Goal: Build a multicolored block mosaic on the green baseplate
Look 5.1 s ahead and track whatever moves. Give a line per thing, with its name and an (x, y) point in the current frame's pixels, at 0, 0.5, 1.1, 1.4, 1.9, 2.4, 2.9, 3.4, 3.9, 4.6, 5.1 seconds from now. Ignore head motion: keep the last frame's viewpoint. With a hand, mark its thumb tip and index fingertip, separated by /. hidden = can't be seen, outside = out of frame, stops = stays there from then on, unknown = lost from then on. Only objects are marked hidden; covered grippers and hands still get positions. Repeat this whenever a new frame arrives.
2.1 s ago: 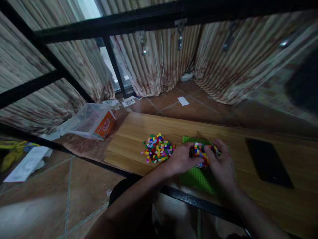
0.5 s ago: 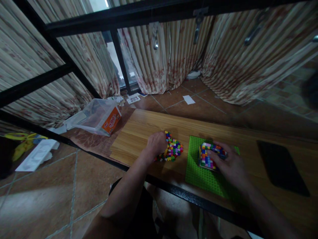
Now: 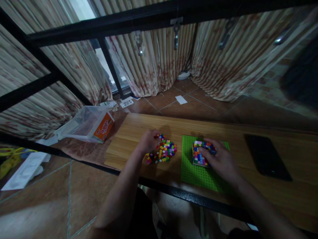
handful of small light blue and mixed bricks: hidden hidden (188, 141) (196, 140) (195, 142) (187, 139) (188, 142) stops
small red brick: hidden hidden (197, 146) (205, 142) (206, 144) (221, 141) (218, 144) (213, 144) hidden hidden hidden
right hand: (201, 148)/(202, 141) (201, 148)/(202, 140) (206, 145)/(203, 142) (208, 147)/(204, 146) (209, 147)/(203, 147) (225, 142)/(219, 142) (219, 145)/(215, 146) (217, 146)/(215, 147) (217, 140)/(212, 145) (216, 140)/(212, 148) (215, 140)/(211, 147)

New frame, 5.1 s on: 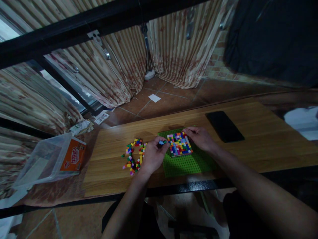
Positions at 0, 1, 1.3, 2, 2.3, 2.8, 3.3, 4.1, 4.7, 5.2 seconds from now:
small green brick: hidden hidden hidden hidden hidden hidden hidden hidden (171, 140) (182, 132)
right hand: (183, 130)/(183, 137) (174, 143)/(171, 143) (174, 142)/(171, 144) (188, 132)/(186, 132) (187, 135)/(185, 136) (184, 135)/(184, 136) (185, 135)/(183, 132) (186, 133)/(184, 129) (174, 144)/(171, 144) (183, 135)/(180, 135)

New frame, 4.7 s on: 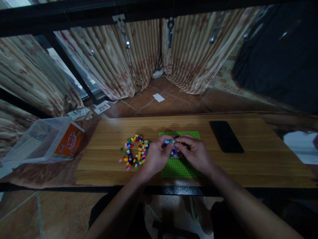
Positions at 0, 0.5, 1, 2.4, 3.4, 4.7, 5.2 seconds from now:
small green brick: (173, 141) (185, 135) (185, 137) hidden hidden hidden hidden
small pink brick: hidden hidden hidden (186, 135) (187, 134) (180, 139) (180, 139)
left hand: (173, 144)/(175, 143) (171, 144)/(172, 142) (171, 145)/(172, 144) (170, 145)/(173, 140) (168, 142)/(169, 140) (170, 144)/(172, 141) (170, 145)/(174, 143)
right hand: (176, 145)/(173, 145) (186, 137)/(183, 137) (186, 139)/(184, 139) (185, 136)/(184, 133) (189, 135)/(185, 135) (181, 140)/(179, 140) (181, 143)/(180, 142)

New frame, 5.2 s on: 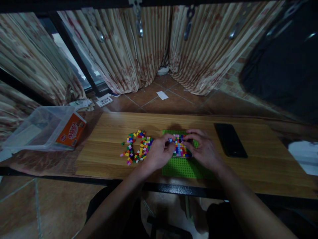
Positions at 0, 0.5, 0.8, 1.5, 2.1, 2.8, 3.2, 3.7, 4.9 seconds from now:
left hand: (174, 144)/(177, 142) (175, 147)/(179, 144) (176, 149)/(183, 141) (181, 152)/(186, 139) (178, 154)/(186, 142) (177, 154)/(184, 142) (177, 146)/(177, 131) (180, 147)/(183, 134) (175, 144)/(176, 134)
right hand: (185, 142)/(184, 141) (187, 140)/(186, 141) (187, 140)/(186, 140) (190, 138)/(186, 138) (190, 138)/(187, 139) (187, 138)/(188, 131) (191, 136)/(191, 130) (181, 143)/(178, 142) (190, 140)/(187, 140)

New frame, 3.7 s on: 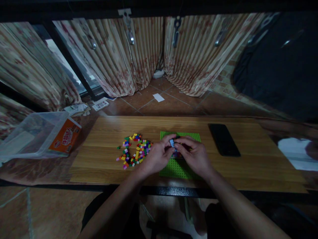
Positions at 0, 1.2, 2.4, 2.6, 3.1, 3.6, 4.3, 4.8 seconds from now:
handful of small light blue and mixed bricks: (172, 143) (167, 140) (166, 140) (166, 139) (165, 139) (171, 139) stops
left hand: (175, 149)/(178, 136) (170, 146)/(171, 136) (169, 143)/(171, 138) (169, 143)/(171, 137) (168, 141)/(169, 137) (171, 141)/(175, 138) (171, 140)/(171, 135) (170, 140)/(170, 139)
right hand: (176, 145)/(173, 144) (185, 141)/(182, 141) (182, 136)/(180, 137) (181, 137)/(180, 137) (180, 137)/(178, 137) (186, 134)/(182, 134) (182, 140)/(178, 137) (188, 135)/(184, 134)

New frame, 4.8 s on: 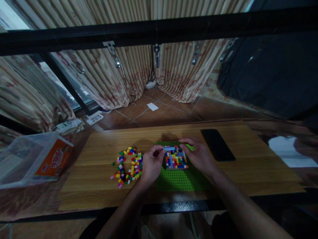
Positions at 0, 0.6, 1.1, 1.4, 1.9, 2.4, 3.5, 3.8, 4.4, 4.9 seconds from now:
handful of small light blue and mixed bricks: (166, 149) (172, 152) hidden hidden hidden hidden hidden hidden hidden hidden
small red brick: hidden hidden hidden hidden hidden hidden hidden hidden (147, 162) (154, 157)
left hand: (164, 151)/(165, 150) (169, 153)/(172, 151) (171, 153)/(173, 152) (172, 152)/(175, 152) (173, 152)/(175, 151) (172, 152)/(175, 153) (146, 157)/(147, 159) (145, 155)/(147, 157) (146, 166)/(150, 166) (147, 161)/(149, 164)
right hand: (181, 145)/(178, 143) (180, 152)/(178, 152) (188, 144)/(186, 146) (186, 146)/(183, 147) (183, 149)/(181, 147) (183, 149)/(181, 147) (188, 143)/(187, 143) (187, 143)/(186, 144) stops

